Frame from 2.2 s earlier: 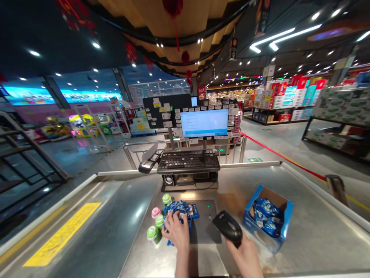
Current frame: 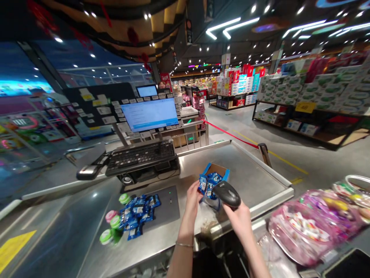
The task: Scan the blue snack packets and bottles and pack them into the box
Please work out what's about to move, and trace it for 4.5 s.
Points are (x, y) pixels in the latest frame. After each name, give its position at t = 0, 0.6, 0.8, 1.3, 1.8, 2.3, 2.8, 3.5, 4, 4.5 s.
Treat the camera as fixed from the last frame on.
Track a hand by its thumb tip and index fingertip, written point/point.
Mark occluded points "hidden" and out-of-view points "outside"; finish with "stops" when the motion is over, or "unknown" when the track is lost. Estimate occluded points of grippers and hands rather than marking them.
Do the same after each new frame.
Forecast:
black handheld barcode scanner: (227, 195) (196, 208) (194, 209) (183, 211) (186, 209) (224, 192) (235, 190) (224, 197) (208, 203) (193, 207)
blue snack packet: hidden (182, 192) (180, 193) (166, 209) (146, 235) (149, 228) stops
blue snack packet: hidden hidden hidden hidden hidden hidden hidden (206, 183) (193, 188) (169, 200)
right hand: (225, 203)/(226, 198) (199, 218)/(198, 208) (197, 220)/(196, 210) (181, 219)/(184, 213) (185, 216)/(188, 210) (219, 196)/(222, 193) (231, 194)/(233, 192) (224, 207)/(224, 199) (211, 215)/(210, 210) (192, 217)/(194, 209)

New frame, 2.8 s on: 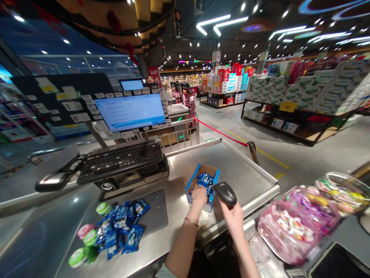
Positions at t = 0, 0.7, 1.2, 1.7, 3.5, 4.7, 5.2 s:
black handheld barcode scanner: (225, 194) (214, 204) (197, 213) (180, 218) (230, 194) (179, 222) (173, 229)
blue snack packet: hidden (196, 189) (180, 196) (154, 210) hidden hidden hidden
left hand: (206, 196)/(205, 189) (197, 195)/(189, 179) (184, 202)/(173, 187) (156, 217)/(146, 205) (212, 202)/(211, 196) (147, 219)/(148, 219) (140, 223)/(146, 218)
right hand: (222, 199)/(224, 195) (215, 215)/(214, 206) (201, 227)/(200, 219) (179, 230)/(182, 220) (226, 199)/(226, 196) (177, 232)/(178, 223) (173, 243)/(174, 231)

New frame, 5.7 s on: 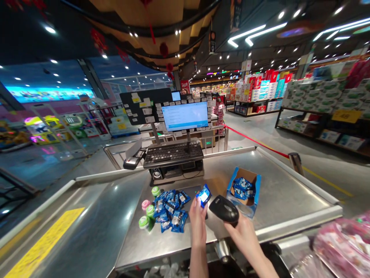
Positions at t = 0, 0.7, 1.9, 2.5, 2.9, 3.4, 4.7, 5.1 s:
black handheld barcode scanner: (224, 210) (227, 207) (280, 193) (281, 193) (267, 190) (235, 198) (223, 200) (254, 192)
blue snack packet: (203, 195) (189, 206) (189, 204) (189, 204) (189, 204) (189, 204) hidden hidden
blue snack packet: hidden hidden hidden (249, 185) (237, 185) (212, 187) hidden hidden
left hand: (200, 198)/(199, 194) (193, 207)/(192, 206) unknown
right hand: (228, 219)/(225, 212) (229, 216)/(227, 212) (275, 194)/(274, 197) (274, 194)/(275, 197) (262, 195)/(262, 195) (236, 206)/(234, 200) (223, 207)/(222, 203) (248, 195)/(250, 193)

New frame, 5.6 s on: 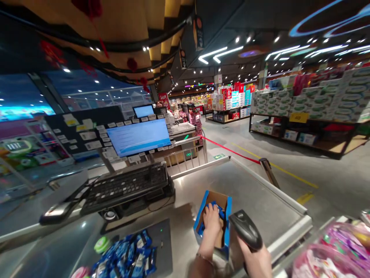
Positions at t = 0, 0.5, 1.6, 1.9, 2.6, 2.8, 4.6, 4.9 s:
black handheld barcode scanner: (246, 229) (246, 231) (214, 251) (185, 274) (184, 277) outside hidden hidden
blue snack packet: hidden hidden (175, 230) (163, 249) (165, 248) (164, 251) hidden hidden
left hand: (216, 220)/(216, 207) (215, 218)/(217, 205) (174, 236)/(174, 229) (155, 247)/(165, 241) (157, 247)/(170, 239) (158, 248)/(169, 241) (219, 221)/(219, 215) (219, 217)/(219, 214)
right hand: (238, 234)/(241, 234) (239, 233)/(242, 235) (210, 269)/(213, 254) outside/(186, 276) outside outside unknown

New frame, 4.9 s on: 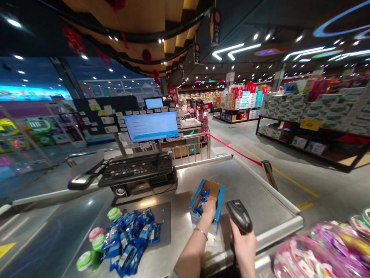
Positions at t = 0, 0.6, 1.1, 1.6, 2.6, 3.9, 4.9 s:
black handheld barcode scanner: hidden (229, 220) (194, 231) (176, 243) (173, 239) (232, 220) (193, 236)
blue snack packet: hidden (212, 208) (176, 219) (160, 228) hidden hidden hidden
left hand: (215, 205)/(216, 203) (211, 216)/(211, 201) (181, 224)/(171, 208) (164, 231)/(152, 216) (138, 235)/(133, 224) (211, 197)/(210, 200) (165, 222)/(170, 219)

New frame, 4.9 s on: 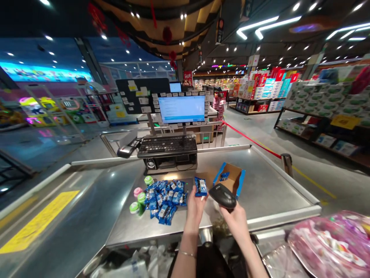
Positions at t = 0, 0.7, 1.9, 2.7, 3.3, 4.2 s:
black handheld barcode scanner: (223, 197) (216, 198) (235, 188) (263, 189) (262, 189) (222, 199)
blue snack packet: (224, 177) (224, 177) (224, 177) (227, 176) (229, 175) (201, 185)
left hand: (196, 186)/(199, 185) (191, 186)/(195, 184) (216, 184)/(217, 178) unknown
right hand: (222, 204)/(221, 199) (217, 206)/(216, 200) (229, 190)/(230, 189) (256, 189)/(255, 189) (255, 191)/(255, 189) (225, 209)/(222, 203)

